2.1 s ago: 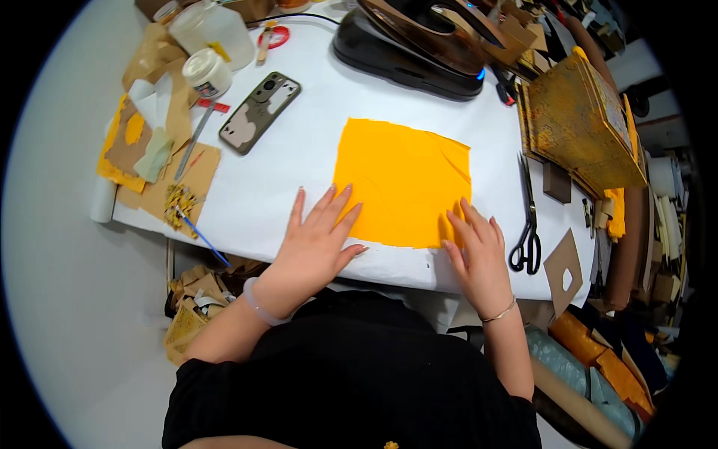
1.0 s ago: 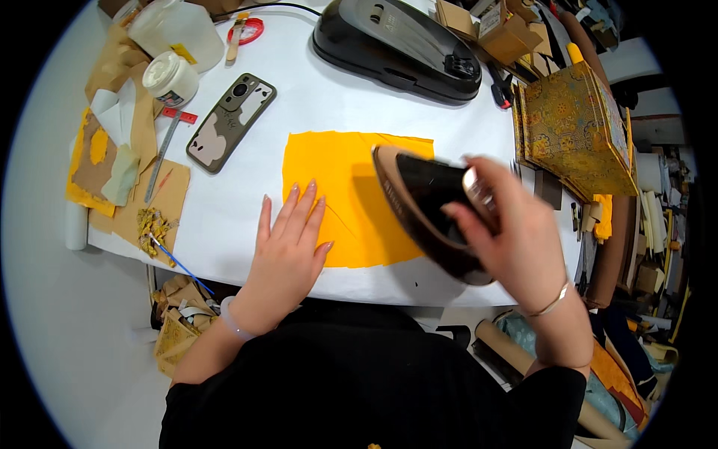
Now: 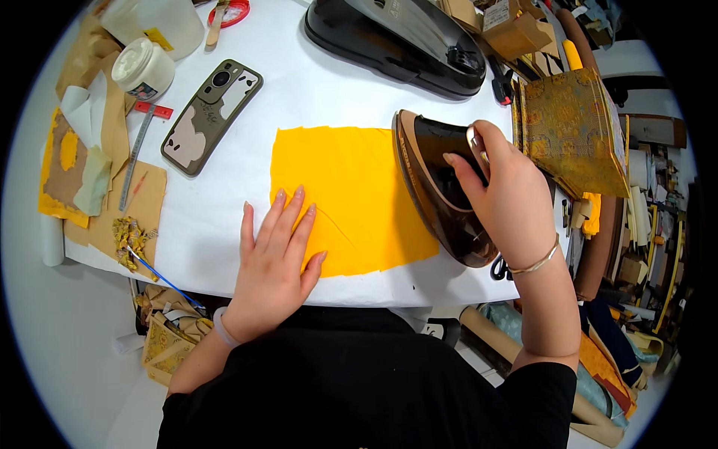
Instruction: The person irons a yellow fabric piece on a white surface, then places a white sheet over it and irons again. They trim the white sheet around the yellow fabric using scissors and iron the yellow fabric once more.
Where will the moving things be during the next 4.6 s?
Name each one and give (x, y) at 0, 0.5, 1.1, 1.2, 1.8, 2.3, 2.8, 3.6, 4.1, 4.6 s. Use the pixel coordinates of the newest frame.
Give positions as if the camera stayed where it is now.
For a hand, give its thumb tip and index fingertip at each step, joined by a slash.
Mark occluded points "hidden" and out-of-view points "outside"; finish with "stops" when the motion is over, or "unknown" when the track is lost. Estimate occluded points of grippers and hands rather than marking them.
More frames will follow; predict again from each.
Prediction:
black and bronze cordless iron: (447, 185) (478, 186) (384, 212) (381, 210) (357, 222) (367, 228) (345, 228) (342, 247) (348, 147) (356, 270)
left hand: (312, 256)/(309, 210) (313, 253)/(310, 210) (301, 288)/(304, 265) (300, 289)/(304, 265) (293, 292)/(301, 270) (290, 294)/(298, 272) (270, 294)/(278, 276) (241, 296)/(253, 282) (246, 286)/(259, 268) (197, 283)/(203, 259)
right hand: (457, 160)/(477, 136) (490, 154)/(510, 139) (392, 196)/(403, 156) (389, 193)/(400, 152) (373, 216)/(366, 172) (387, 219)/(384, 173) (359, 213)/(357, 168) (367, 257)/(365, 222) (349, 117)/(345, 68) (352, 300)/(333, 280)

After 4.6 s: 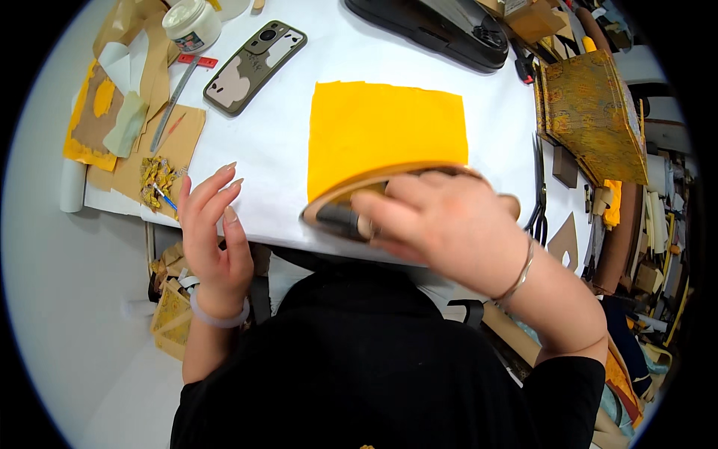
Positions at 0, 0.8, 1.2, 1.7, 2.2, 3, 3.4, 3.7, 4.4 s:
yellow fabric square: (387, 140) (387, 140) (387, 140) (394, 151) (416, 184) (391, 212) (393, 217) (399, 205) (425, 141)
black and bronze cordless iron: (393, 204) (447, 96) (428, 206) outside outside outside stops
left hand: (224, 211)/(235, 186) (245, 217)/(261, 187) (268, 199)/(276, 161) (385, 218)/(392, 175) (403, 247)/(408, 192) (317, 263)/(340, 247) (346, 211)/(351, 194) (366, 123)/(356, 124) (262, 120)/(240, 74)
right hand: (386, 239)/(369, 209) (444, 74)/(446, 38) (432, 229)/(451, 199) outside outside (440, 272)/(439, 256) (429, 256)/(432, 239) (489, 189)/(476, 191) (452, 168)/(461, 132)

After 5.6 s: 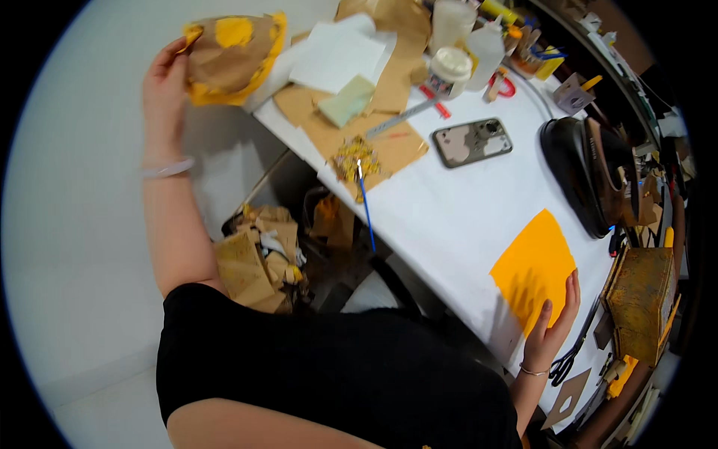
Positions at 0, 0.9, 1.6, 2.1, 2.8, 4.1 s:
roll of white backing sheet: (278, 74) (278, 74) (279, 12) (520, 259) (530, 277) (489, 219)
brown paper and yellow fabric offcut: (233, 58) (325, 229) stops
left hand: (182, 55)/(188, 42) (294, 202)/(290, 202) (261, 67)/(241, 48) (445, 260)/(455, 222) (503, 279)/(491, 255) (451, 232)/(458, 168)
right hand: (551, 299)/(569, 275) (555, 355)/(574, 338) (552, 352)/(572, 334) (505, 273)/(514, 217) (525, 299)/(542, 277) (525, 311)/(546, 286)

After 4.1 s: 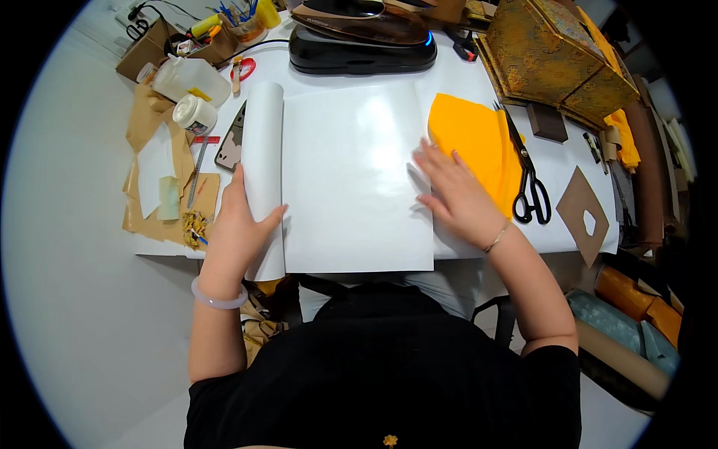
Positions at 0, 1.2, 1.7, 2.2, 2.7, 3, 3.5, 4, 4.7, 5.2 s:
yellow fabric square: (479, 146) (495, 180) (413, 214) (375, 200) (378, 177) (393, 178) (375, 132) (379, 105) (373, 146) (381, 151)
roll of white backing sheet: (264, 180) (276, 153) (276, 153) (276, 153) (276, 153) (276, 153) (276, 153) (276, 153) (276, 153) (277, 170)
left hand: (277, 209)/(238, 167) (344, 206)/(316, 136) (385, 201)/(383, 166) (359, 164)/(369, 180) (333, 154)/(337, 163) (389, 166)/(394, 132) (321, 95)/(336, 85) (320, 157)/(332, 145) (301, 193)/(310, 166) (253, 160)/(251, 132)
right hand: (425, 196)/(421, 156) (521, 142)/(504, 123) (404, 167)/(388, 177) (392, 182)/(387, 172) (411, 156)/(401, 160) (395, 148)/(392, 143) (438, 84)/(435, 78) (453, 136)/(445, 131) (434, 185)/(428, 178) (451, 194)/(443, 184)

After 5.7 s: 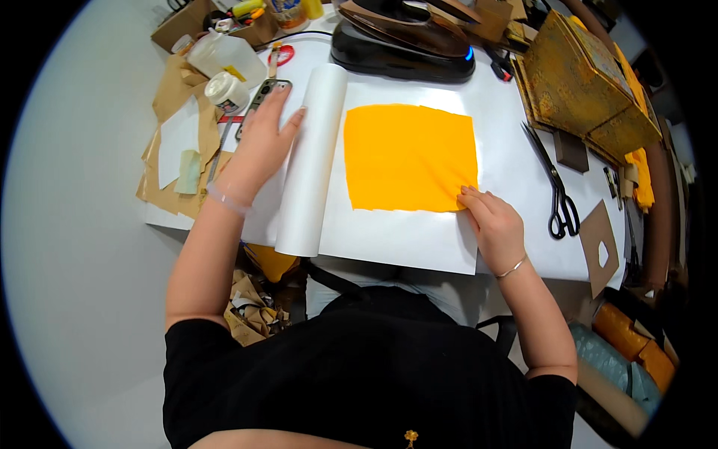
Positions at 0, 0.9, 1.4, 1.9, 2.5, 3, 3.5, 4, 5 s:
yellow fabric square: (409, 157) (410, 154) (411, 165) (406, 190) (406, 199) stops
black and bronze cordless iron: (413, 27) (413, 27) (413, 27) (413, 27) (413, 27) (413, 27) (413, 27) (394, 19) (359, 193)
roll of white backing sheet: (312, 159) (292, 167) (292, 167) (292, 167) (292, 167) (292, 167) (297, 154) (291, 149) (281, 166)
left hand: (298, 123)/(290, 97) (414, 211)/(410, 176) (352, 210)/(356, 202) (342, 244)/(352, 237) (335, 251)/(349, 245) (301, 218)/(287, 181) (303, 208)/(282, 163) (302, 211)/(280, 165) (294, 199)/(275, 162)
right hand: (470, 208)/(466, 198) (470, 196)/(464, 187) (473, 229)/(467, 221) (473, 259)/(466, 249) (470, 273)/(462, 263) (501, 210)/(505, 188) (485, 135)/(496, 118) (408, 4)/outside (404, 168)/(398, 133)

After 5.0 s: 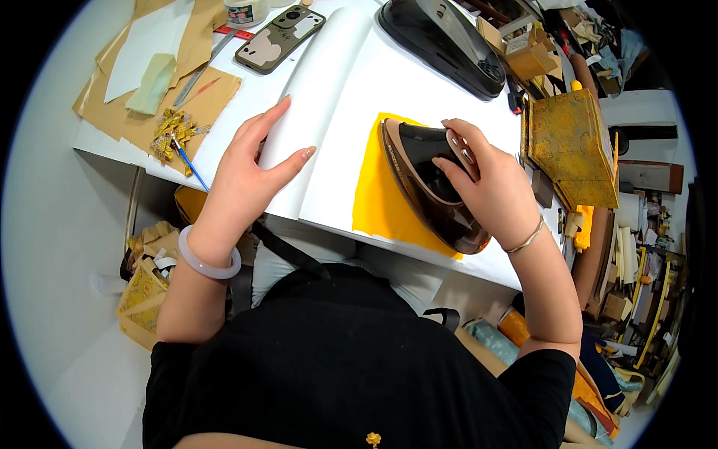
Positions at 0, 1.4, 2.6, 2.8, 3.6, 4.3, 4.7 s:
black and bronze cordless iron: (435, 182) (426, 203) (429, 178) (431, 183) (429, 198) (445, 194) (525, 54)
roll of white backing sheet: (311, 110) (308, 134) (298, 133) (298, 136) (301, 141) (309, 116) (322, 99)
left hand: (308, 154)/(291, 102) (300, 149)/(282, 103) (300, 153)/(282, 104) (301, 153)/(283, 104) (298, 150)/(281, 103) (293, 157)/(278, 107) (297, 161)/(280, 109)
right hand: (445, 164)/(450, 129) (445, 200)/(439, 162) (440, 157)/(446, 120) (441, 158)/(449, 123) (445, 175)/(457, 146) (463, 175)/(479, 141) (558, 29)/(571, 18)

